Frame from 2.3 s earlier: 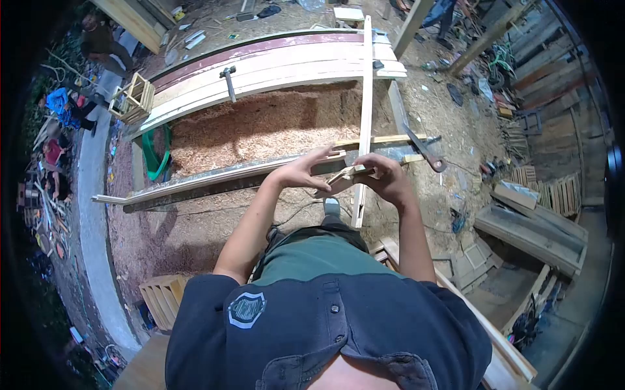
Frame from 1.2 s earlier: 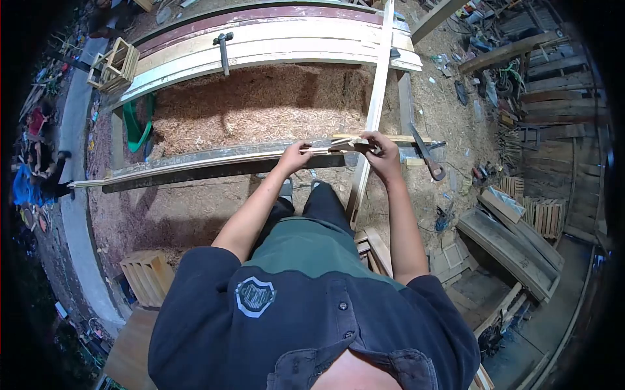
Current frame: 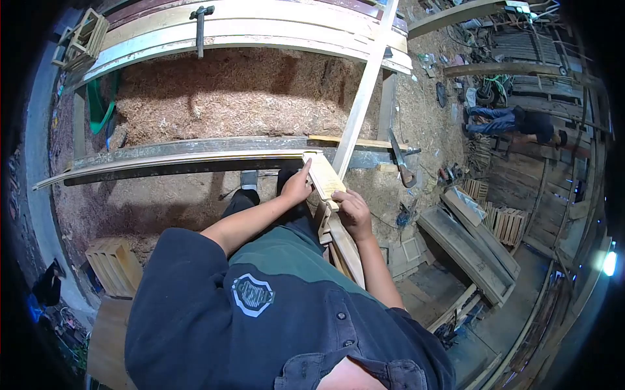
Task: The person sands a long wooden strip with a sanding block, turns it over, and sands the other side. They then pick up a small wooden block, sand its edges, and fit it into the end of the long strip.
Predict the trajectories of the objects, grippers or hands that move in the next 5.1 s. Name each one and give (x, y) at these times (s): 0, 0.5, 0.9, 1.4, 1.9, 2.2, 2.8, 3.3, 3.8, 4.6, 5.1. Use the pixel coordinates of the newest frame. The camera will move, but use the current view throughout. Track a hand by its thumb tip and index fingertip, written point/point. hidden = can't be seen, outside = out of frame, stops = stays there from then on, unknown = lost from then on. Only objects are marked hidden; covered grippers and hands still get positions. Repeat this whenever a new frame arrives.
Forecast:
long grooved wooden strip with short end pieces: (181, 158) (177, 163) (173, 167) (174, 169) (180, 165) (184, 165) (179, 165) (180, 174) (198, 179) (202, 195) (221, 189)
left hand: (309, 185)/(309, 156) (311, 187)/(304, 162) (304, 184)/(302, 171) (304, 177)/(302, 164) (322, 171)/(330, 149) (284, 167)/(278, 142) (273, 170)/(267, 154) (321, 172)/(324, 152) (322, 164)/(325, 150) (324, 161)/(319, 155) (323, 158)/(323, 149)
right hand: (338, 206)/(339, 205) (343, 182)/(342, 177) (343, 166)/(342, 158) (351, 174)/(347, 162) (348, 179)/(344, 163) (343, 178)/(342, 162) (341, 171)/(335, 156) (339, 172)/(347, 144) (346, 199)/(360, 185) (344, 219)/(350, 210) (312, 183)/(320, 168)

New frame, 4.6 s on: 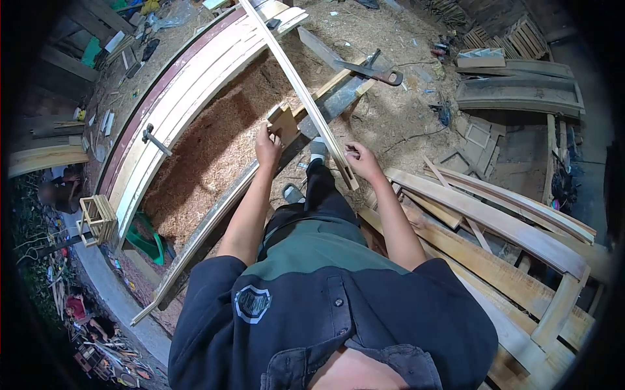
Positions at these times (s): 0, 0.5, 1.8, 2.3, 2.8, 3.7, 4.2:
long pale wooden plank with mortise: (298, 86) (298, 86) (299, 86) (280, 63) (294, 84) (296, 66) (289, 63)
left hand: (280, 129)/(272, 129) (275, 129)/(270, 123) (283, 135)/(271, 121) (258, 177)/(256, 180) (304, 184)/(301, 184) (347, 158)/(334, 145) (338, 148)/(332, 137)
right hand: (344, 154)/(345, 143) (303, 154)/(300, 138) (328, 147)/(328, 140) (331, 152)/(330, 147) (354, 154)/(352, 151) (383, 115)/(380, 116) (383, 114)/(380, 113)

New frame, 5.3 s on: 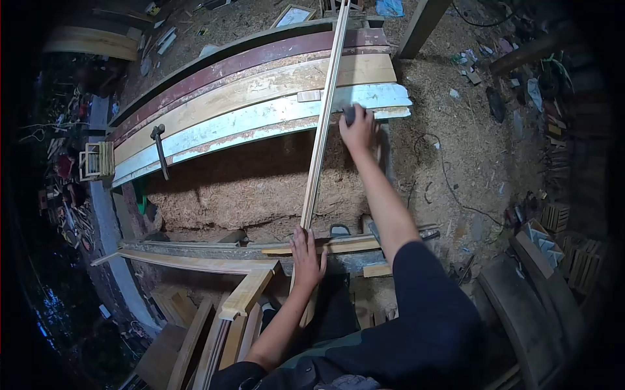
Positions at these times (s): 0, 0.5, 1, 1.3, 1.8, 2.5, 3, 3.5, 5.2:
long pale wooden plank with mortise: (320, 141) (318, 252) stops
dark sanding block: (352, 114) (385, 286) (303, 362) (270, 341) (253, 329) (234, 280) (225, 272) (232, 272) (247, 262)
left hand: (324, 252)/(308, 230) (327, 311)/(326, 300) (243, 358)/(242, 355) (210, 328)/(210, 325) (200, 289)/(201, 287) (207, 254)/(208, 256) (209, 253)/(208, 254) (208, 253)/(208, 255) (246, 264)/(252, 255)
right hand: (345, 117)/(354, 105) (383, 284)/(386, 274) (315, 369)/(308, 350) (276, 343)/(273, 331) (250, 332)/(256, 325) (232, 285)/(237, 282) (223, 277)/(227, 270) (229, 274)/(236, 269) (265, 257)/(282, 257)

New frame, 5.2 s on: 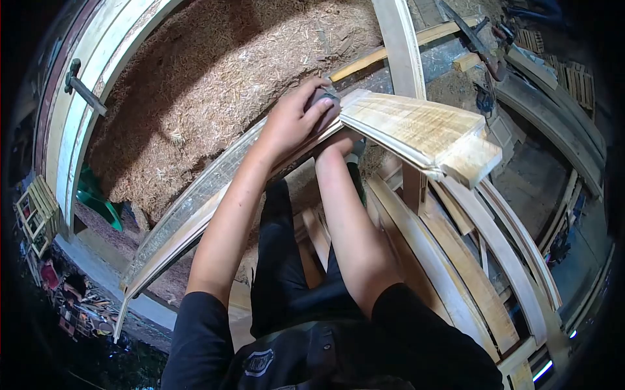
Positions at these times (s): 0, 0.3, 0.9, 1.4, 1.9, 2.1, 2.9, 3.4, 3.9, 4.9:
dark sanding block: (325, 100) (322, 105) (328, 101) (326, 114) (317, 113) (328, 108) (322, 108) (300, 124) (314, 113) (303, 120)
left hand: (328, 103)/(326, 85) (328, 110)/(327, 92) (329, 106)/(324, 97) (330, 116)/(322, 104) (324, 113)/(316, 104) (330, 109)/(324, 98) (324, 117)/(318, 104) (314, 129)/(308, 116) (318, 121)/(313, 107) (314, 126)/(308, 111)
right hand: (320, 114)/(343, 101) (351, 126)/(355, 123) (316, 144)/(315, 149) (317, 145)/(318, 146) (316, 143)/(317, 136) (315, 145)/(321, 134) (316, 143)/(331, 126) (315, 143)/(330, 125) (315, 143)/(329, 125) (316, 143)/(326, 130)

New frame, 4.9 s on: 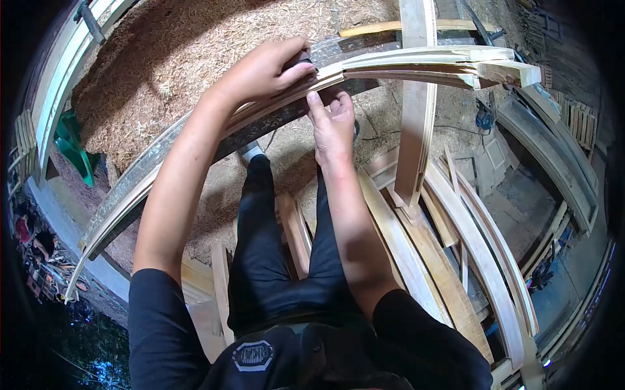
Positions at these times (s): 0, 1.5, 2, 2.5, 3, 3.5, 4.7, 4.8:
dark sanding block: (301, 61) (322, 54) (290, 64) (261, 81) (261, 80) (262, 81) (171, 140) (195, 138)
left hand: (313, 68)/(308, 55) (323, 62)/(318, 49) (298, 73)/(293, 60) (265, 89)/(264, 73) (263, 90)/(262, 74) (260, 95)/(259, 75) (174, 148)/(169, 137) (190, 147)/(185, 131)
right hand: (310, 93)/(323, 86) (310, 93)/(322, 88) (310, 95)/(317, 90) (309, 99)/(316, 93) (307, 101)/(313, 103) (282, 120)/(296, 107) (231, 160)/(238, 138) (227, 168)/(232, 142)

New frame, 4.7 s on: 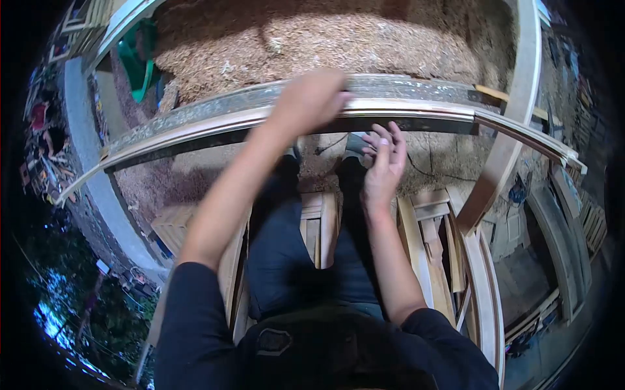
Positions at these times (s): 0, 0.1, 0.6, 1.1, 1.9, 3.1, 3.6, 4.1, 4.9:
dark sanding block: (342, 90) (385, 103) (258, 136) (230, 130) (363, 109) (443, 128) (412, 129) (429, 129) (450, 132)
left hand: (343, 98)/(338, 86) (376, 107)/(374, 91) (201, 143)/(216, 128) (136, 122)/(142, 118) (200, 95)/(205, 92) (390, 97)/(367, 82) (381, 91)/(367, 85) stops
right hand: (385, 138)/(391, 123) (388, 143)/(397, 124) (251, 149)/(255, 120) (230, 147)/(230, 131) (359, 122)/(371, 109) (441, 125)/(444, 136) (415, 123)/(421, 138) (432, 123)/(436, 135) (451, 126)/(455, 138)

